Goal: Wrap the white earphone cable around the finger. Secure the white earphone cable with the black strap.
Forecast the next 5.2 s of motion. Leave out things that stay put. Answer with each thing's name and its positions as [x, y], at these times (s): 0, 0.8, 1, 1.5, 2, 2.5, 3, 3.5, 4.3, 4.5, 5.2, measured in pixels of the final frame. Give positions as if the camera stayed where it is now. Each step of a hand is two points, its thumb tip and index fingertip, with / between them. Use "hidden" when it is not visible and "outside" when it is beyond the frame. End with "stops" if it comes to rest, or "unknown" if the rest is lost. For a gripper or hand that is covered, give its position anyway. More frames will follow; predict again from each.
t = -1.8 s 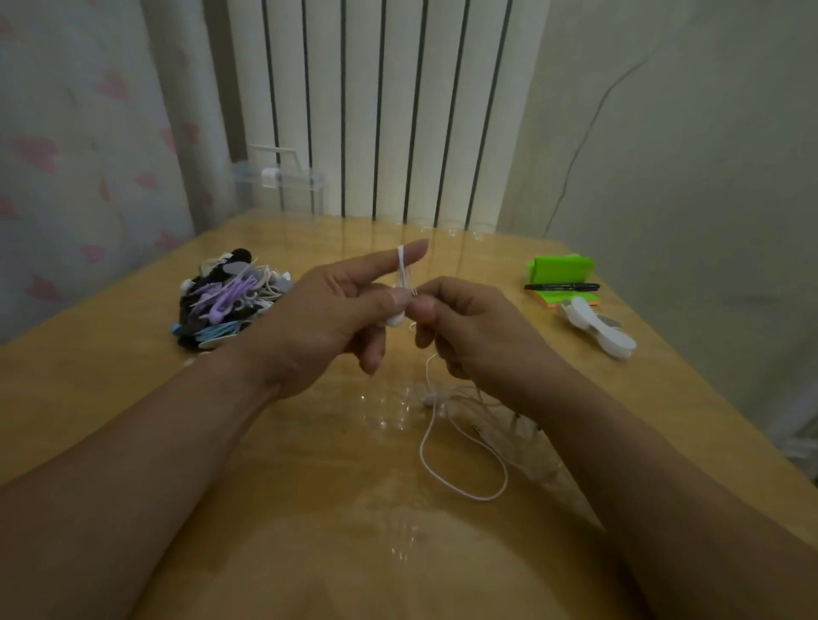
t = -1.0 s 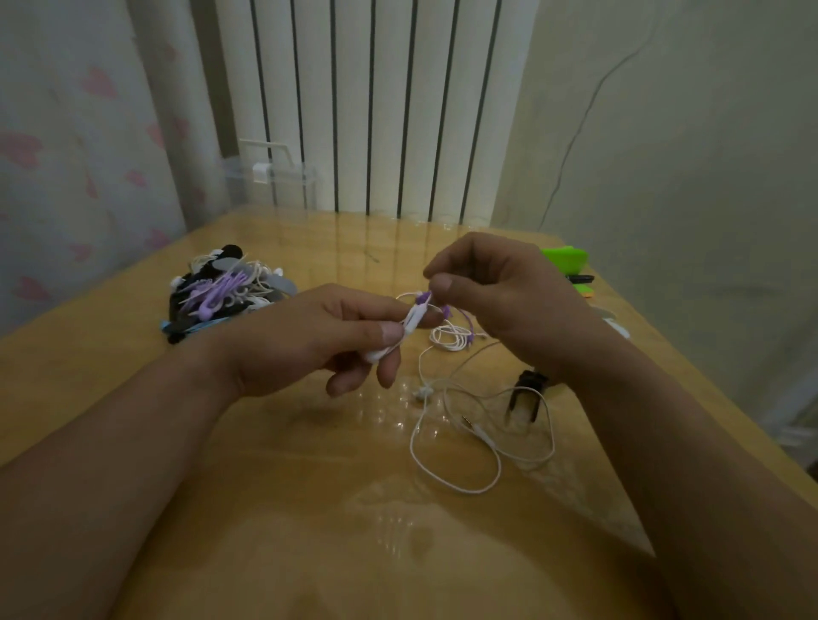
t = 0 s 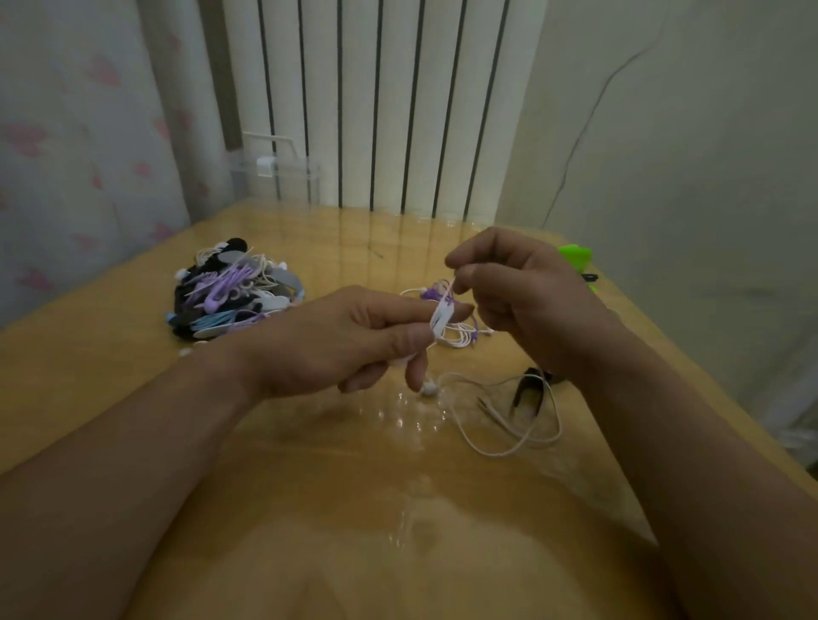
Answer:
white earphones: [441, 318] [428, 313] [421, 289] [420, 297] [377, 235] [419, 321] [386, 247] [424, 309] [391, 260] [402, 267] [403, 284]
black cable strap: [532, 385] [532, 385] [532, 385] [532, 385] [532, 385] [532, 385] [532, 385] [532, 385] [532, 385] [532, 385] [514, 415]
left hand: [430, 328]/[473, 317] [420, 324]/[437, 336] [410, 298]/[455, 280] [413, 306]/[425, 327] [377, 246]/[402, 218] [418, 334]/[427, 349] [385, 262]/[399, 220] [419, 316]/[448, 327] [393, 264]/[420, 261] [405, 273]/[433, 274] [406, 278]/[429, 297]
right hand: [463, 279]/[452, 268] [444, 287]/[438, 282] [446, 275]/[429, 280] [436, 287]/[435, 296] [405, 306]/[389, 324] [457, 278]/[448, 275] [400, 312]/[385, 337] [441, 275]/[439, 281] [508, 330]/[475, 327] [545, 376]/[502, 363] [490, 414]/[489, 399]

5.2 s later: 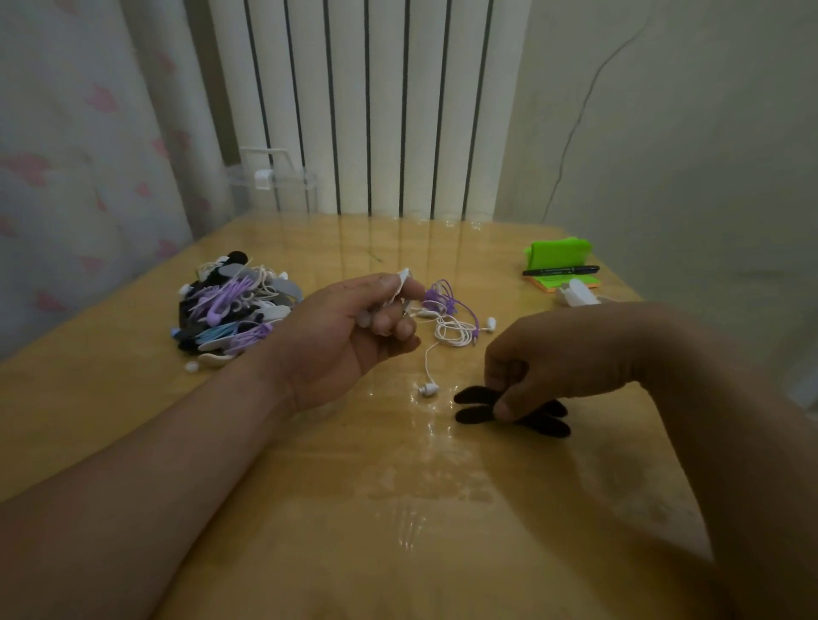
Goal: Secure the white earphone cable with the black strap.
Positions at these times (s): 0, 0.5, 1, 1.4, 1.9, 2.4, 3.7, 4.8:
white earphones: [397, 286] [347, 251] [358, 256] [370, 257] [413, 262] [441, 276] [393, 316] [377, 318]
black cable strap: [511, 410] [430, 315] [421, 300] [422, 290] [432, 276] [456, 288] [400, 272] [398, 306]
left hand: [400, 281]/[423, 298] [340, 245]/[346, 262] [349, 246]/[347, 273] [364, 249]/[364, 285] [416, 261]/[423, 295] [445, 272]/[455, 310] [393, 273]/[415, 287] [380, 278]/[388, 294]
right hand: [491, 411]/[490, 397] [413, 309]/[416, 326] [406, 280]/[406, 294] [413, 280]/[414, 298] [419, 266]/[413, 280] [457, 237]/[438, 240] [399, 285]/[393, 272] [387, 310]/[389, 305]

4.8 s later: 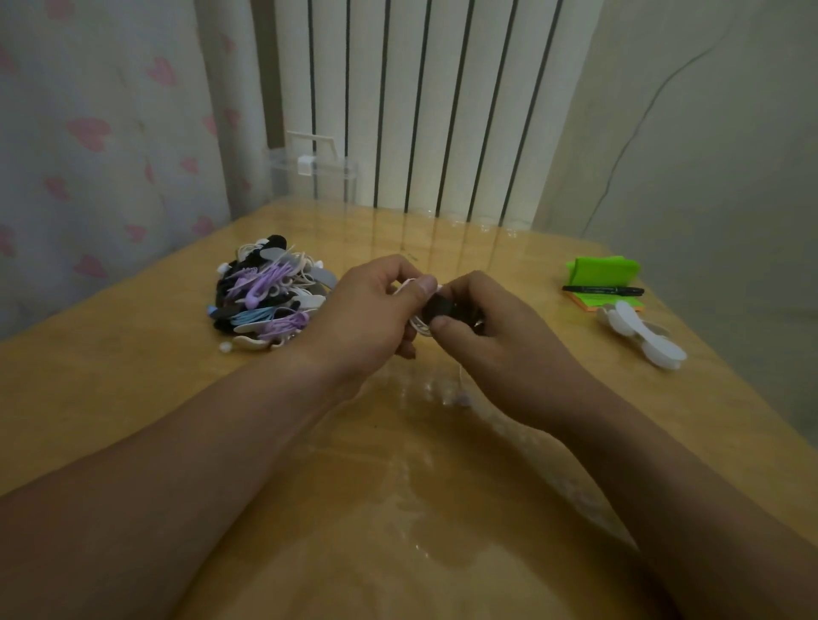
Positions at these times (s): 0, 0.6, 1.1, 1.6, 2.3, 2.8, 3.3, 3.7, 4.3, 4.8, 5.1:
white earphones: [419, 320] [421, 317] [438, 321] [423, 333] [428, 322] [407, 310] [419, 315] [421, 317] [418, 318] [450, 312] [452, 320]
black cable strap: [447, 311] [445, 309] [453, 306] [440, 318] [445, 314] [419, 295] [436, 303] [432, 301] [407, 280] [460, 296] [461, 299]
left hand: [427, 279]/[433, 296] [438, 283]/[445, 297] [436, 283]/[460, 284] [435, 284]/[452, 294] [439, 284]/[456, 298] [409, 271]/[427, 273] [421, 279]/[436, 294] [419, 279]/[434, 293] [420, 276]/[431, 268] [445, 304]/[462, 279] [453, 296]/[462, 275]
right hand: [433, 314]/[435, 308] [433, 336]/[460, 303] [448, 299]/[460, 288] [457, 303]/[453, 305] [468, 301]/[458, 297] [431, 321]/[429, 290] [463, 335]/[452, 299] [445, 335]/[441, 303] [438, 301]/[426, 295] [478, 274]/[477, 275] [478, 281]/[479, 292]

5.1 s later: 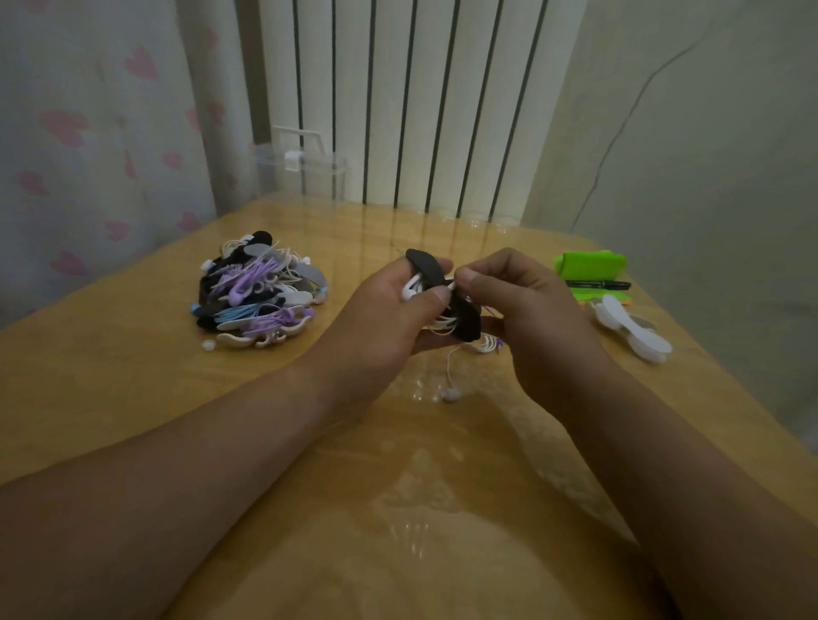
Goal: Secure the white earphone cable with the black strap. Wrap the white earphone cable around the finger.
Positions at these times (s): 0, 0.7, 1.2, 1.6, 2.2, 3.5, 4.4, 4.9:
white earphones: [438, 314] [424, 314] [308, 199] hidden hidden hidden hidden hidden
black cable strap: [447, 293] [435, 295] [298, 182] [264, 247] [243, 236] stops
white earphones: [479, 345] [479, 345] [479, 345] [479, 345] [479, 345] [451, 338] [387, 195] [372, 174]
purple earphones: [463, 300] [463, 300] [463, 300] [463, 300] [463, 300] [472, 313] [458, 344] [482, 349]
left hand: [440, 290]/[449, 269] [448, 280]/[432, 246] [302, 170]/[306, 175] [251, 243]/[266, 240] [415, 286]/[423, 265] [438, 329]/[428, 329] [384, 188]/[406, 188] [371, 162]/[392, 171]
right hand: [464, 275]/[465, 286] [451, 280]/[451, 288] [473, 271]/[454, 291] [488, 266]/[468, 285] [529, 297]/[508, 278] [474, 307]/[475, 307] [485, 327]/[454, 322] [412, 302]/[397, 287]

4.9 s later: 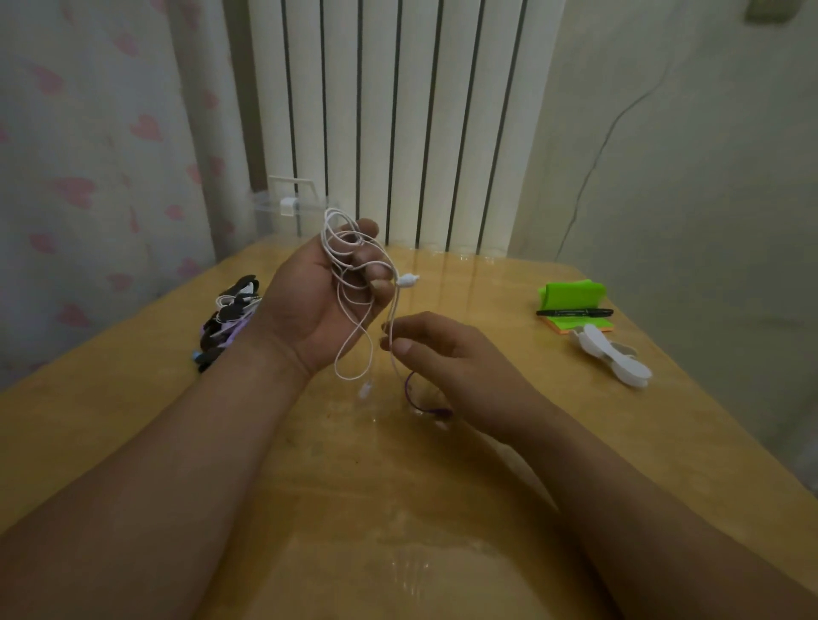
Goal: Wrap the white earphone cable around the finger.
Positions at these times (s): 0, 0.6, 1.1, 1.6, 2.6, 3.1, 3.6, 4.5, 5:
white earphones: [350, 261] [349, 266] [340, 256] [386, 297] [453, 301] [399, 355] [419, 322] [464, 330] [457, 322]
left hand: [357, 220]/[376, 229] [363, 233]/[379, 242] [345, 223]/[365, 230] [383, 282]/[393, 300] [434, 308]/[434, 340] [432, 314]/[435, 340] [395, 267]/[378, 316] [477, 347]/[471, 317] [452, 323]/[459, 310]
right hand: [400, 343]/[386, 330] [411, 348]/[387, 334] [395, 346]/[380, 348] [534, 260]/[534, 277] [515, 280]/[501, 265] [451, 304]/[436, 309] [514, 269]/[522, 291] [456, 329]/[460, 350] [471, 315]/[455, 339]

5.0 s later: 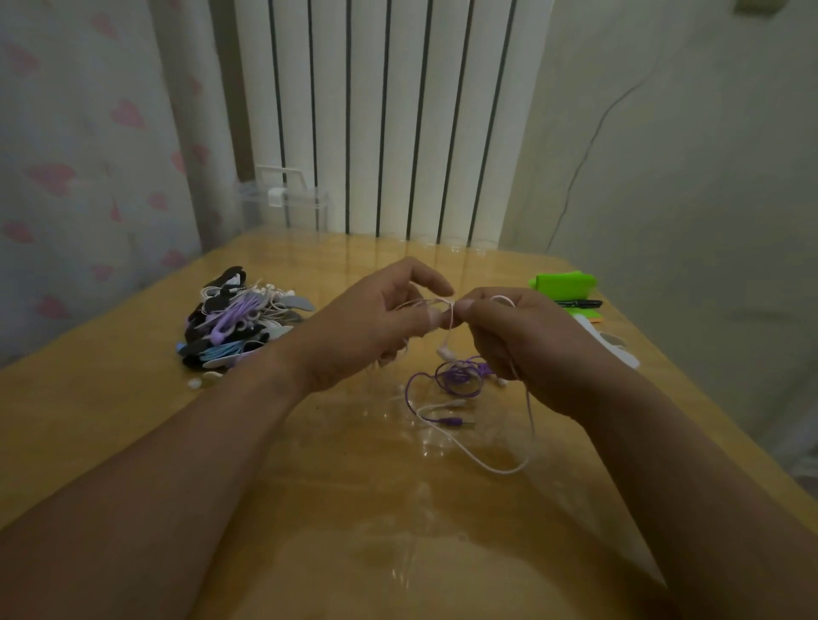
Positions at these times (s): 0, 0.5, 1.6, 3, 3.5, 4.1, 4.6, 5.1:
white earphones: [445, 311] [435, 346] [405, 325] [439, 306] [446, 299] [443, 326] [456, 304] [476, 310]
left hand: [441, 312]/[448, 299] [448, 311]/[438, 325] [390, 276]/[409, 282] [394, 257]/[407, 290] [416, 295]/[388, 335] [409, 298]/[416, 322] [416, 322]/[420, 343] [440, 349]/[456, 365]
right hand: [460, 304]/[444, 328] [448, 311]/[452, 339] [452, 315]/[455, 325] [448, 338]/[414, 336] [483, 275]/[482, 318] [463, 292]/[435, 279] [492, 275]/[489, 300] [521, 265]/[513, 287]

